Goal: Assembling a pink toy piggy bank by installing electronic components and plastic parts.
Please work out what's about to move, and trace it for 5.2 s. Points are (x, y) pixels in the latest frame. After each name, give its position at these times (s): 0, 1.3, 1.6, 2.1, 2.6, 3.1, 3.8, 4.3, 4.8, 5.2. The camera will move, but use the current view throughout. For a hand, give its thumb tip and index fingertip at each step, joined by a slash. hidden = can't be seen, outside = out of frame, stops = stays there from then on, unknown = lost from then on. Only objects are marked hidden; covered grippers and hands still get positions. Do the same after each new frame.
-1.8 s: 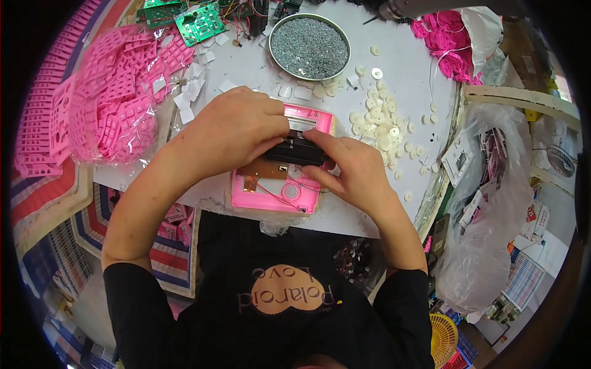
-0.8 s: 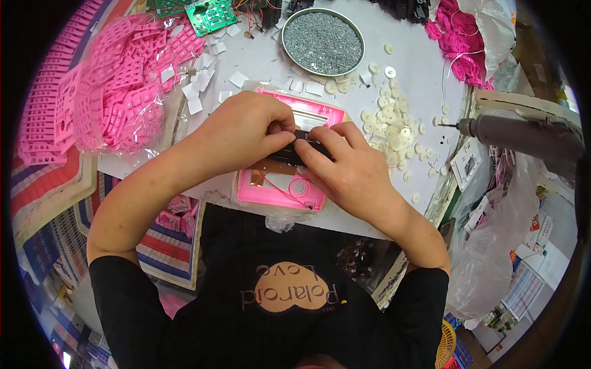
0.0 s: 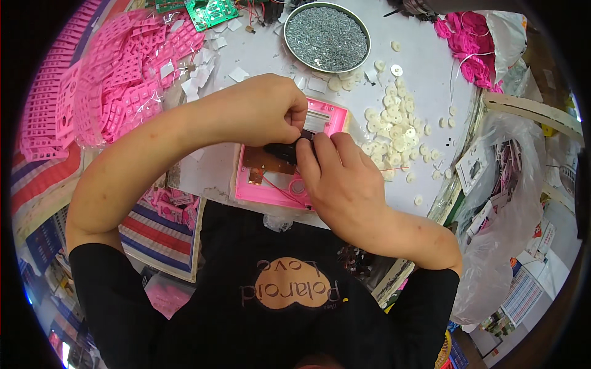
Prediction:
black plastic roller mechanism: (290, 151) (316, 165) (303, 158) (292, 155) (278, 160) (292, 156) (301, 119) (299, 116) (305, 113) (305, 113)
gray electric screwdriver: (439, 6) (499, 235) (487, 246) (459, 208) (437, 209) (492, 131) (492, 131) (492, 131) (536, 155) (519, 119)
left hand: (290, 133)/(286, 127) (304, 165)/(311, 156) (298, 177)/(301, 168) (280, 170)/(284, 140) (282, 173)/(283, 144) (288, 169)/(290, 138) (286, 156)/(274, 103) (286, 153)/(287, 109) (329, 46)/(326, 46) (335, 65)/(328, 61)
right hand: (317, 170)/(310, 143) (440, 258)/(470, 176) (390, 265)/(419, 197) (341, 188)/(371, 140) (296, 174)/(317, 148) (308, 202)/(312, 82) (324, 95)/(333, 102) (321, 131)/(322, 110) (447, 105)/outside (422, 84)/(431, 22)

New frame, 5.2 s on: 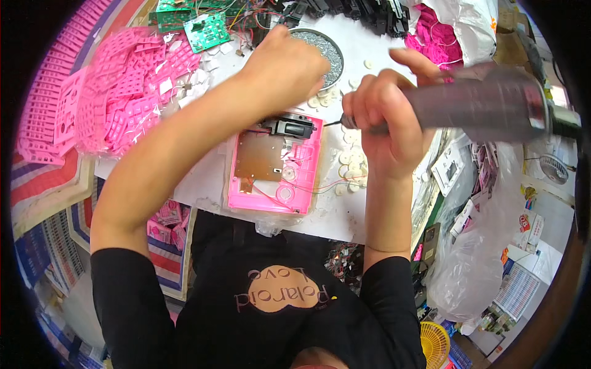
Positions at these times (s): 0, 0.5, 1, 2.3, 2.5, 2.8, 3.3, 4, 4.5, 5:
black plastic roller mechanism: (289, 125) (289, 125) (301, 128) hidden hidden hidden hidden hidden hidden hidden
gray electric screwdriver: (466, 106) (456, 153) (416, 110) (475, 73) stops
magenta plastic knob: hidden hidden hidden (451, 106) (336, 153) (291, 164) (290, 173) stops
pink piggy bank door panel: hidden hidden hidden hidden hidden hidden hidden hidden (73, 96) (116, 97)
left hand: (316, 84)/(310, 82) (299, 152)/(297, 145) (289, 140)/(292, 124) (219, 220)/(228, 197) (254, 193)/(262, 179) (270, 197)/(284, 179) (264, 192)/(274, 177) (82, 63)/(63, 59) (63, 106)/(47, 105) unknown
right hand: (381, 91)/(389, 42) (375, 145)/(382, 89) (328, 96)/(340, 83) (451, 104)/(450, 104) (350, 149)/(355, 137) (293, 170)/(301, 158) (299, 165)/(306, 164) (320, 174)/(322, 159) (385, 175)/(389, 168) (441, 166)/(455, 169)

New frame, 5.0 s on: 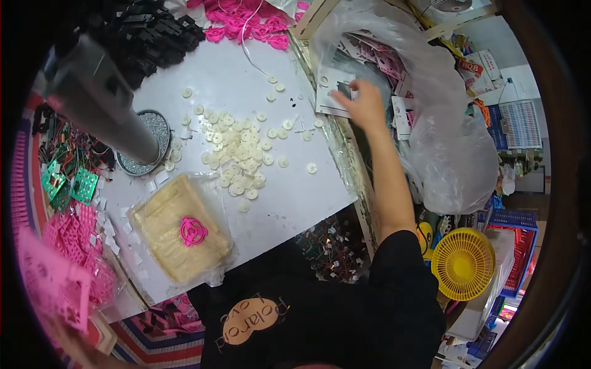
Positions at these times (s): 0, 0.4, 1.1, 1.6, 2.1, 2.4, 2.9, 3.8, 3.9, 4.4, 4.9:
pink piggy bank door panel: (81, 265) (120, 236) (149, 225) (135, 232) (144, 232) (141, 235) (140, 238) (140, 242) (142, 242) (137, 246) (139, 249)
Hello Kitty printed faceplate: (336, 92) (393, 91) (152, 241) (130, 247) (143, 250) (142, 252) (140, 256) (142, 259) (144, 259) (141, 256) (146, 257)
right hand: (335, 96)/(353, 85) (390, 97)/(394, 91) (179, 246)/(167, 205) (165, 239)/(157, 210) (168, 270)/(153, 221) (169, 273)/(147, 222) (171, 271)/(147, 227) (172, 279)/(149, 235) (176, 282)/(150, 238) (177, 282)/(146, 235) (190, 277)/(159, 230)

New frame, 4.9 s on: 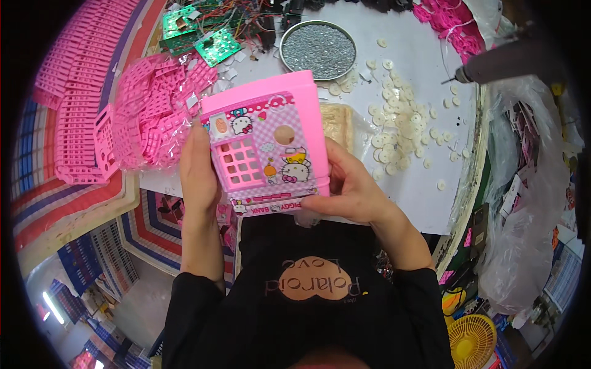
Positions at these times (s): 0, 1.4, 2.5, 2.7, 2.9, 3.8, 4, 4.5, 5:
gray electric screwdriver: (513, 61) (513, 61) (513, 61) (513, 61) (513, 61) (513, 61) (513, 61) (371, 21) (470, 137)
pink piggy bank door panel: (266, 143) (310, 136) (305, 151) (299, 152) stops
small white plastic disc: hidden hidden hidden (345, 140) (319, 162) hidden hidden (320, 163) (320, 163)
left hand: (202, 128)/(221, 117) (250, 150)/(258, 127) (292, 187)/(303, 170) (295, 186)/(304, 170) (297, 187)/(305, 171) (299, 179)/(306, 162) (318, 89)/(311, 83) (327, 62)/(325, 62) (333, 140)/(326, 134)
right hand: (303, 207)/(295, 139) (348, 147)/(336, 122) (373, 107)/(378, 102) (351, 142)/(351, 133) (326, 162)/(329, 156) (328, 159)/(331, 153) (331, 154)/(335, 143) outside (405, 141)/(396, 76)

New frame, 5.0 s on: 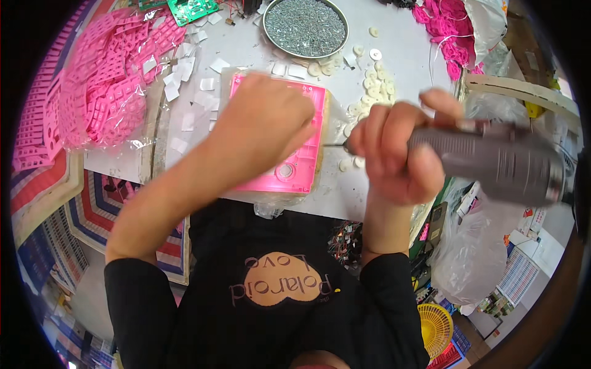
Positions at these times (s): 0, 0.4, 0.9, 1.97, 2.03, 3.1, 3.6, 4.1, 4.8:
gray electric screwdriver: (476, 159) (446, 198) (391, 178) (480, 124) (481, 125) (508, 34) stops
pink keypad button sheet: hidden hidden hidden (166, 40) (163, 40) (223, 93) (242, 188) (247, 137) hidden
left hand: (309, 125)/(302, 118) (291, 172)/(291, 165) (280, 168)/(281, 148) (166, 47)/(158, 24) (161, 46)/(154, 28) (220, 111)/(218, 101) (217, 174)/(218, 149) (200, 165)/(200, 144) outside
right hand: (421, 153)/(421, 78) (367, 210)/(374, 150) (301, 164)/(318, 139) (418, 116)/(415, 68) (422, 113)/(420, 63) (240, 103)/(238, 71) (271, 192)/(262, 185) (259, 125)/(260, 110) (248, 201)/(243, 131)

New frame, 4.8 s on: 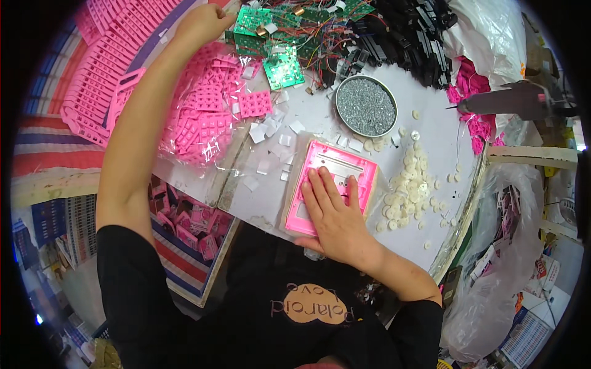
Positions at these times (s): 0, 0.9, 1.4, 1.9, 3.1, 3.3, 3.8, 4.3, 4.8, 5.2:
brown-backed circuit board with wires: (248, 39) (260, 22) (279, 92) (306, 197) (291, 193) (281, 200) (327, 269) (323, 189) (323, 186) (321, 182)
left hand: (239, 20)/(226, 20) (240, 6)/outside (281, 108)/(289, 86) (302, 207)/(310, 187) (291, 199)/(305, 178) (285, 208)/(298, 195) (304, 283)/(318, 269) (299, 259)/(305, 215) (305, 234)/(312, 199) (306, 235)/(314, 197)

